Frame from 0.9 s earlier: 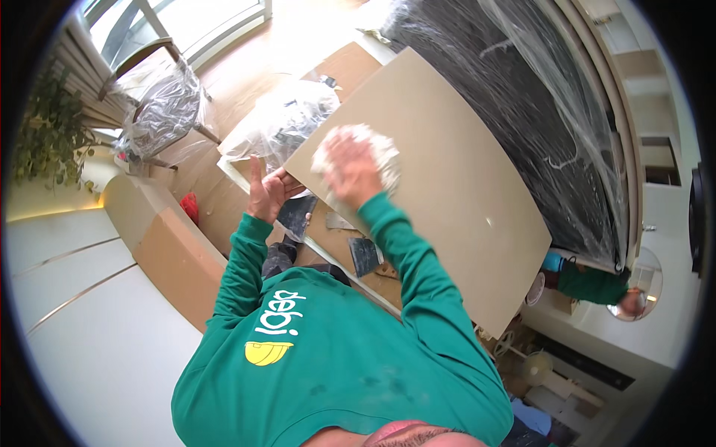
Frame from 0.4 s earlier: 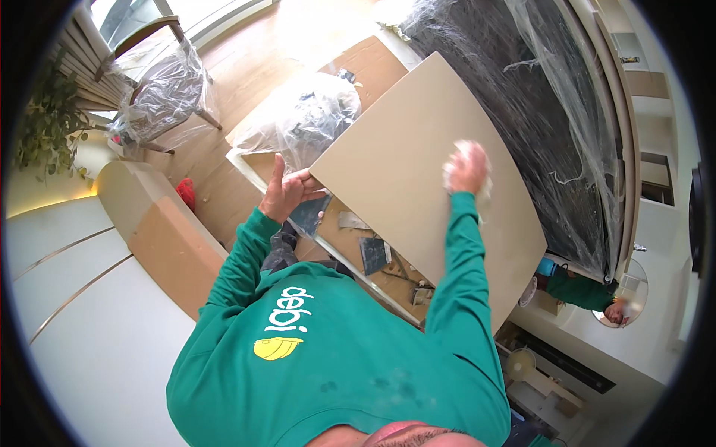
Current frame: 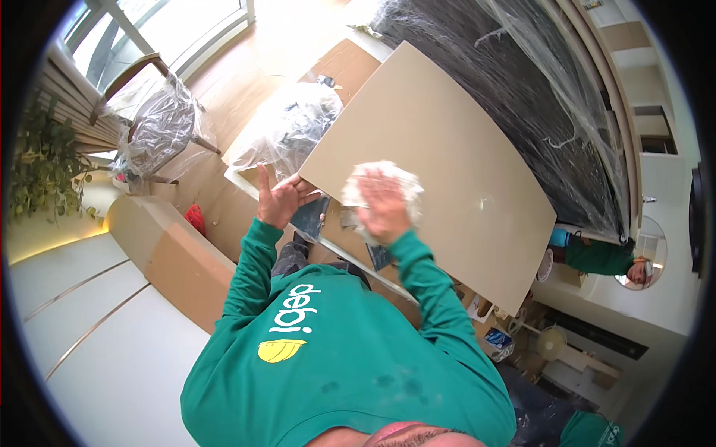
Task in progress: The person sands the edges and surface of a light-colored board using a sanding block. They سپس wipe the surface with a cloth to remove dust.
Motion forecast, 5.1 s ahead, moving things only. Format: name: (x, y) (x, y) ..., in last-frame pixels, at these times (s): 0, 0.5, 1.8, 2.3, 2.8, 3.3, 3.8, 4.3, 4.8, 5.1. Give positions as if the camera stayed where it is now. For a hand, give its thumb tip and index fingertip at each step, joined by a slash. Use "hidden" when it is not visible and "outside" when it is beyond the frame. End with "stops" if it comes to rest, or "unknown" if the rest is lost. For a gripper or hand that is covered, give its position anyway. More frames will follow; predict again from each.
white wiping cloth: (383, 194) (470, 240) (478, 318) (421, 372) (433, 357) (432, 349) (417, 336) (371, 269) (388, 253) (388, 253)
left hand: (258, 164)/(315, 168) (309, 178)/(313, 173) (414, 273)/(434, 242) (484, 322)/(508, 300) (478, 318)/(503, 306) (454, 304)/(482, 293) (379, 256)/(413, 245) (258, 185)/(257, 158) (303, 246)/(305, 222) (275, 224)/(277, 203)
right hand: (363, 209)/(365, 177) (460, 226)/(476, 212) (486, 322)/(498, 312) (430, 378)/(436, 374) (440, 362)/(446, 357) (439, 353)/(448, 348) (424, 339)/(435, 334) (381, 268)/(376, 250) (357, 223)/(360, 203) (353, 221)/(354, 214)

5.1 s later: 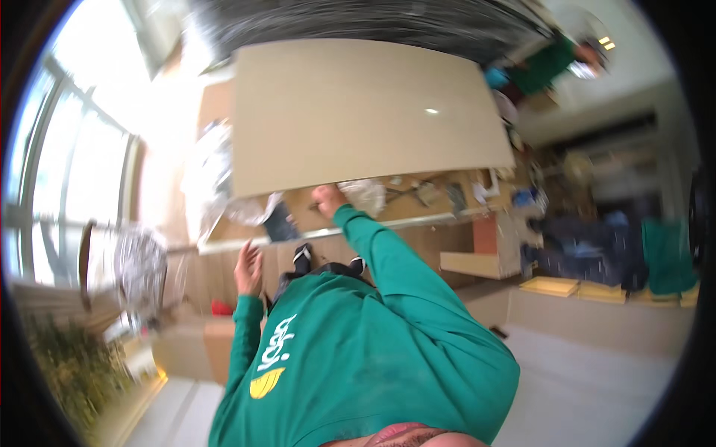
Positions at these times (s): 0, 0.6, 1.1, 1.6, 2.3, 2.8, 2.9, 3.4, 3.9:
small gray sandpaper piece: (321, 205) (384, 226) (446, 164) (469, 159) (475, 183) (490, 160) stops
left hand: (261, 257)/(250, 241) (372, 220)/(370, 218) (414, 170)/(433, 137) (407, 162)/(432, 139) stops
right hand: (318, 204)/(314, 198) (388, 236)/(381, 212) (438, 180)/(445, 156) (470, 171)/(477, 153) (473, 181)/(480, 171) (482, 163)/(492, 155) stops

